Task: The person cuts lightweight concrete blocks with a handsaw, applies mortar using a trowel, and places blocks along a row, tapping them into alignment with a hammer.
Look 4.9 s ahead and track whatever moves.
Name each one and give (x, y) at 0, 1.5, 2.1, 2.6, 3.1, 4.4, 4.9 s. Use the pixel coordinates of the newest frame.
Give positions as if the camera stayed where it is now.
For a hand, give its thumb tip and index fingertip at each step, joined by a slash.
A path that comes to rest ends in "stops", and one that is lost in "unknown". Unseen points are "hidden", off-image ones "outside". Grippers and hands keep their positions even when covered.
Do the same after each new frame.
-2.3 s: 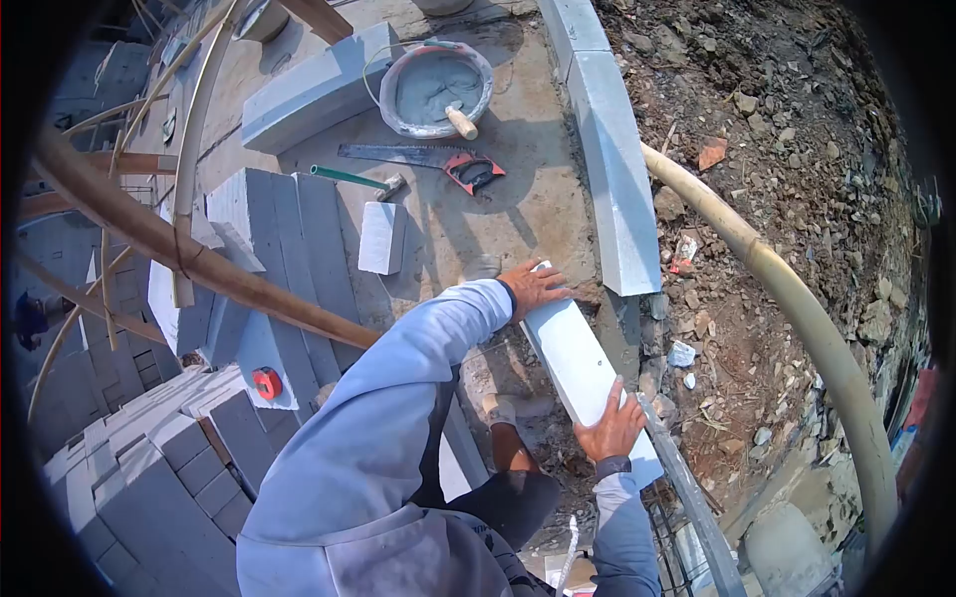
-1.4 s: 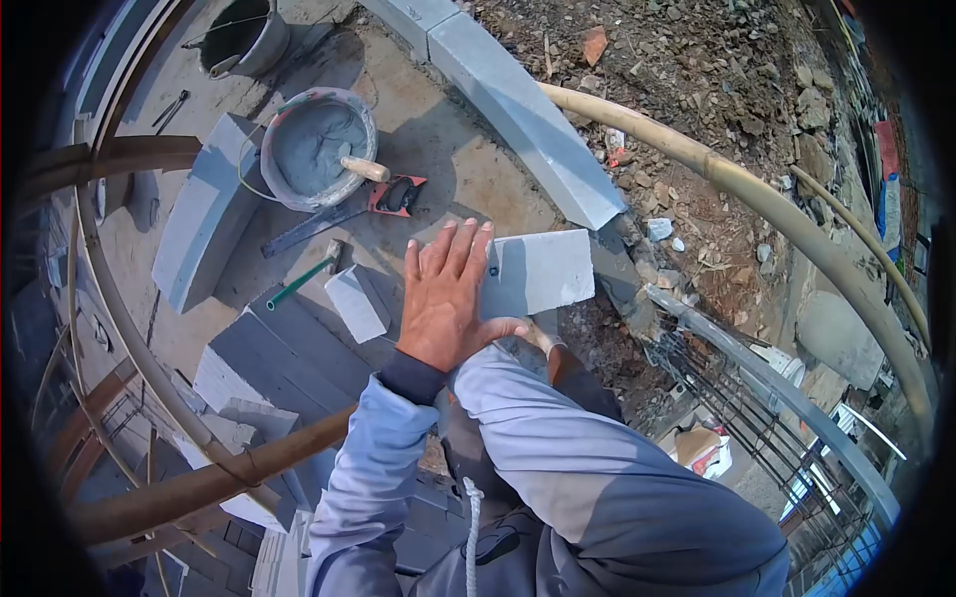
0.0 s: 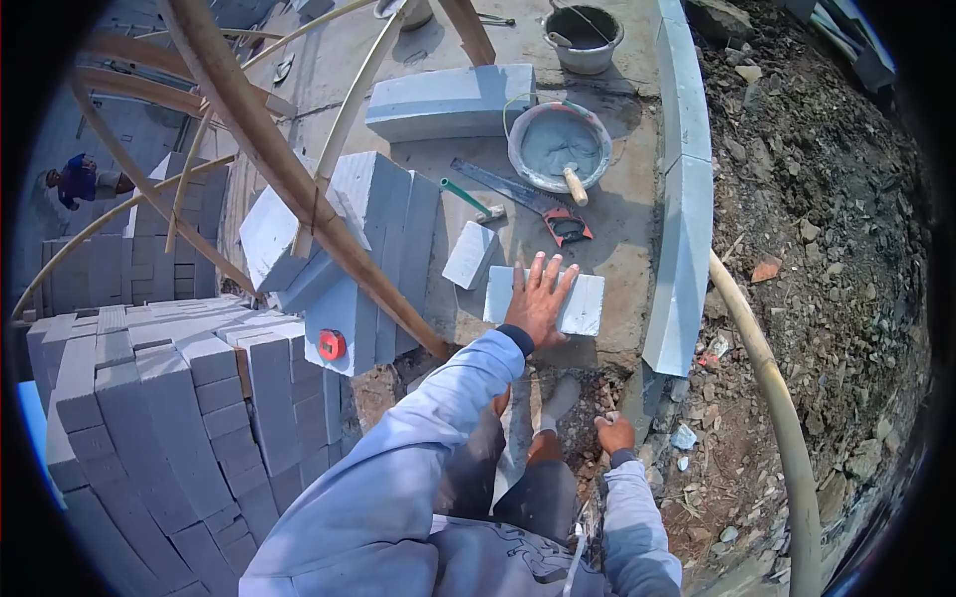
long pale concrete block with mortar smear: (550, 304) (511, 289) (497, 299) (522, 302) (507, 312) (466, 369) (476, 374)
handsaw with orange handle: (526, 197) (526, 197) (566, 237) (589, 301) (590, 304) (473, 406) (495, 428)
left hand: (561, 337)/(574, 268) (482, 343)/(472, 282) (459, 346)/(420, 290) (465, 335)/(434, 287) (458, 348)/(433, 323) (416, 408)/(425, 395) (457, 423)/(417, 395)
right hand: (596, 418)/(607, 415) (580, 262)/(584, 250) (613, 287)/(614, 286) (582, 368)/(585, 366) (580, 362)/(587, 353) (529, 485)/(539, 485) (544, 501)/(549, 499)

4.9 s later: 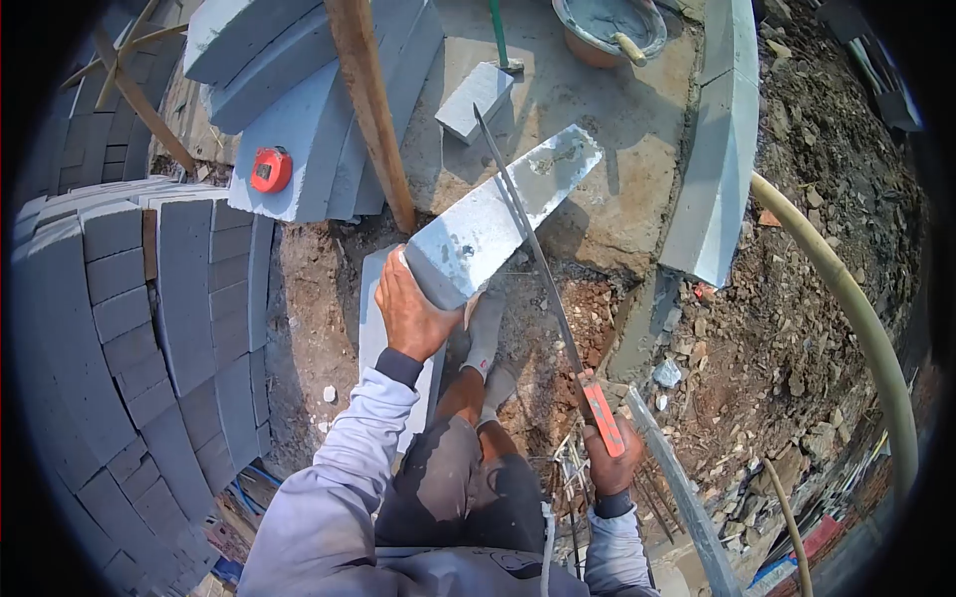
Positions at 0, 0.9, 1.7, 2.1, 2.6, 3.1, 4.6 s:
long pale concrete block with mortar smear: (500, 218) (518, 204) (572, 198) (583, 196) (564, 188) (569, 188) (596, 173)
handsaw with orange handle: (553, 296) (555, 256) (648, 252) (642, 249) (617, 268) (606, 280) (656, 239)
left hand: (454, 300)/(400, 244) (453, 275)/(422, 200) (513, 237)/(538, 140) (524, 233)/(551, 134) (490, 221)/(511, 116) (504, 217)/(529, 115) (535, 191)/(573, 96)
right hand: (588, 430)/(596, 427) (548, 398)/(562, 386) (578, 395)/(581, 386) (579, 384)/(591, 366) (576, 403)/(585, 397) (578, 417)/(582, 407) (617, 379)/(626, 371)

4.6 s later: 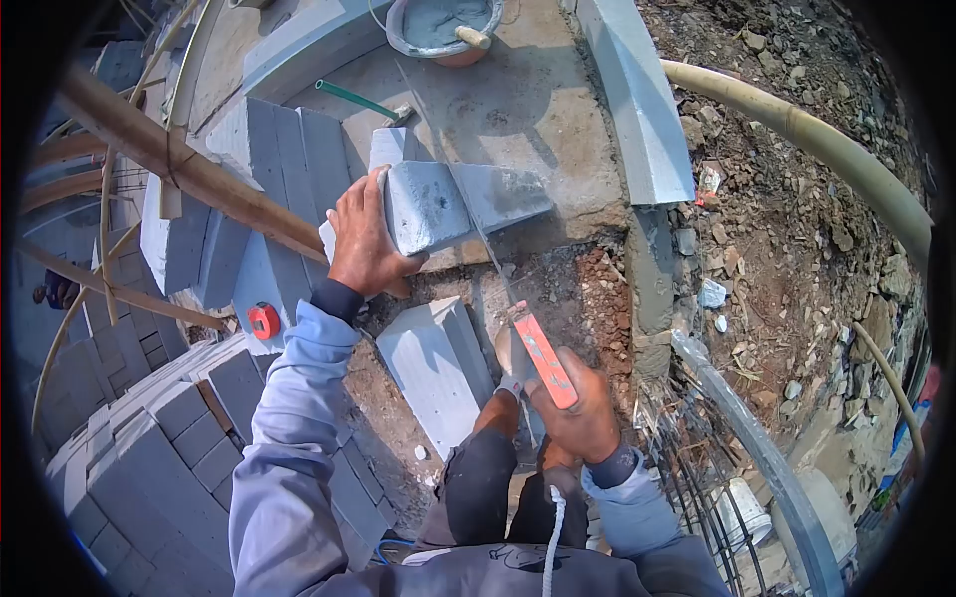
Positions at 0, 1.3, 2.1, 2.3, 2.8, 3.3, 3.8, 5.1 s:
long pale concrete block with mortar smear: (451, 206) (396, 211) (389, 191) (392, 187) (394, 192) (395, 183) (396, 195) (399, 186)
handsaw with orange handle: (490, 254) (425, 261) (417, 219) (398, 190) (399, 202) (402, 196) (414, 211) (378, 177)
left hand: (414, 253)/(385, 166) (377, 269)/(320, 210) (374, 247)/(317, 194) (376, 248)/(319, 193) (382, 253)/(318, 199) (383, 242)/(321, 188) (376, 262)/(323, 205) (380, 252)/(323, 196)
right hand: (537, 384)/(546, 371) (488, 395)/(496, 379) (494, 317)/(487, 286) (491, 287)/(470, 253) (481, 293)/(473, 265) (498, 291)/(485, 264) (499, 310)/(501, 294) (461, 263)/(452, 236)

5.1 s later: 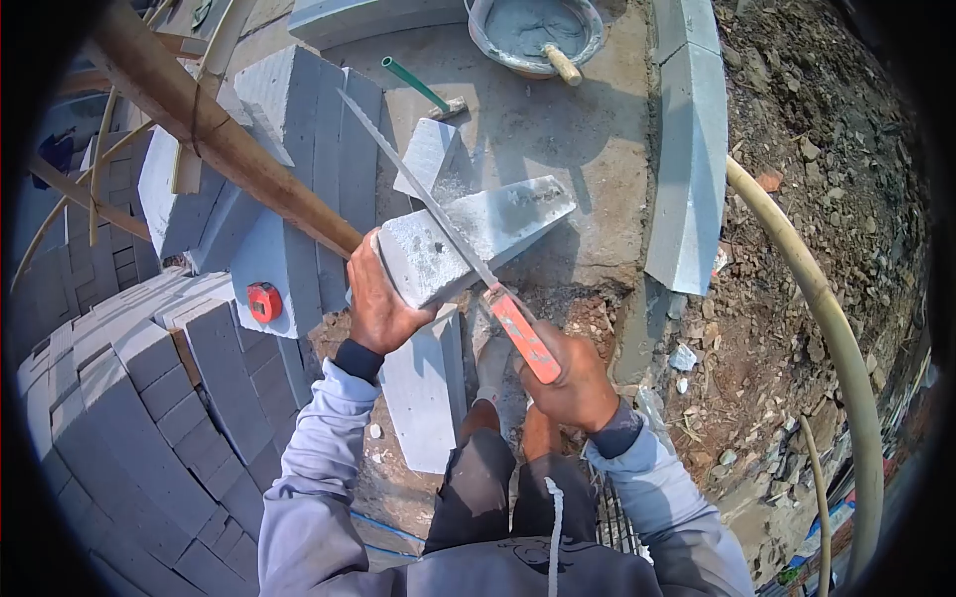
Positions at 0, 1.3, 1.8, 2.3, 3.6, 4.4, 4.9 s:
long pale concrete block with mortar smear: (466, 239) (471, 235) (470, 228) (472, 220) (458, 206) (469, 213) (475, 220)
handsaw with orange handle: (460, 243) (489, 281) (465, 242) (478, 226) (491, 254) (487, 226) (489, 202)
left hand: (428, 297)/(381, 225) (415, 219)/(394, 212) (419, 222)/(397, 218) (432, 195)/(407, 186) (434, 169)/(401, 164) (434, 184)/(404, 174) (448, 194)/(418, 181)
right hand: (527, 366)/(525, 337) (540, 416)/(541, 396) (499, 371)/(502, 337) (506, 366)/(515, 352) (530, 386)/(529, 352) (525, 354)/(526, 330) (526, 329)/(534, 314)

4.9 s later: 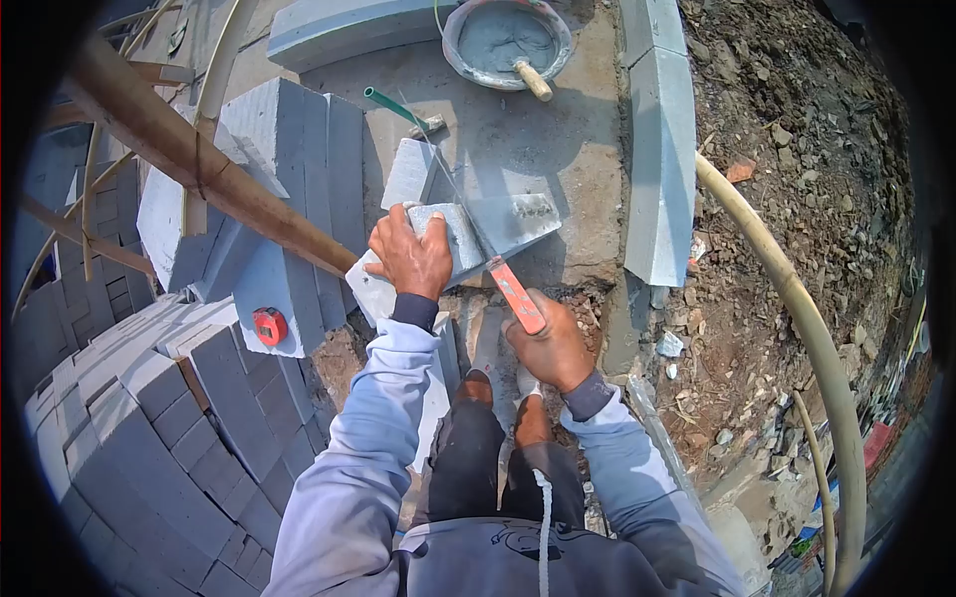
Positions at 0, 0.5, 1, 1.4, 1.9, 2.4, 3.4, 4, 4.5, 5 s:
long pale concrete block with mortar smear: (463, 242) (469, 237) (464, 235) (469, 233) (464, 242) (457, 243) (457, 230) (450, 232) (443, 235) (442, 233)
handsaw with orange handle: (475, 228) (490, 251) (489, 270) (497, 267) (514, 273) (502, 263) (509, 288) (498, 272) (508, 298) (492, 276)
left hand: (437, 220)/(409, 209) (440, 214)/(411, 202) (437, 216)/(407, 203) (435, 206)/(405, 197) (416, 213)/(398, 204) (404, 210)/(390, 205) (409, 197)/(396, 192) (403, 191)/(391, 188) (407, 199)/(395, 192) (408, 198)/(394, 193)
right hand: (515, 336)/(521, 322) (529, 362)/(528, 332) (521, 390)/(522, 360) (527, 383)/(532, 361) (569, 368)/(569, 368) (566, 343)/(567, 348) (572, 391)/(567, 384) (565, 370)/(566, 373) (576, 402)/(574, 399) (555, 377)/(557, 376)

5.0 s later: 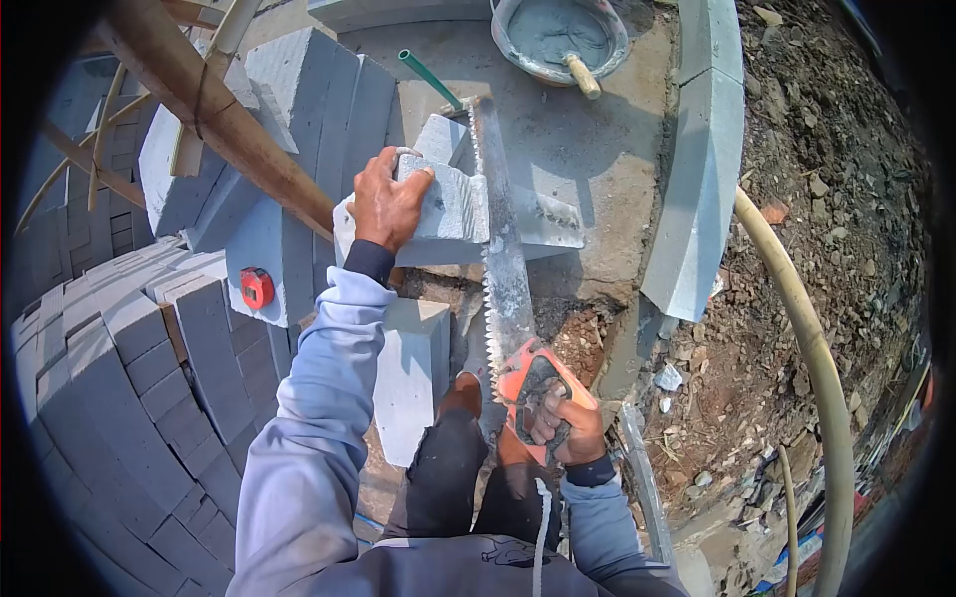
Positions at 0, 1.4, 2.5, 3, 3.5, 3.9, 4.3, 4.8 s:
long pale concrete block with mortar smear: (457, 218) (500, 227) (493, 240) (495, 243) (508, 243) (514, 239) (506, 236) (491, 236)
handsaw with orange handle: (505, 276) (529, 280) (503, 286) (498, 277) (540, 279) (560, 287) (518, 267) (510, 270)
left hand: (425, 172)/(411, 164) (477, 181)/(455, 162) (440, 197)/(428, 186) (440, 201)/(427, 188) (451, 177)/(442, 168) (463, 181)/(451, 170) (453, 191)/(441, 177) (448, 199)/(433, 184)
right hand: (554, 402)/(557, 402) (545, 426)/(548, 415) (518, 431)/(525, 399) (523, 423)/(524, 396) (538, 394)/(559, 376) (560, 415)/(585, 379) (533, 403)/(549, 362) (534, 409)/(543, 370)

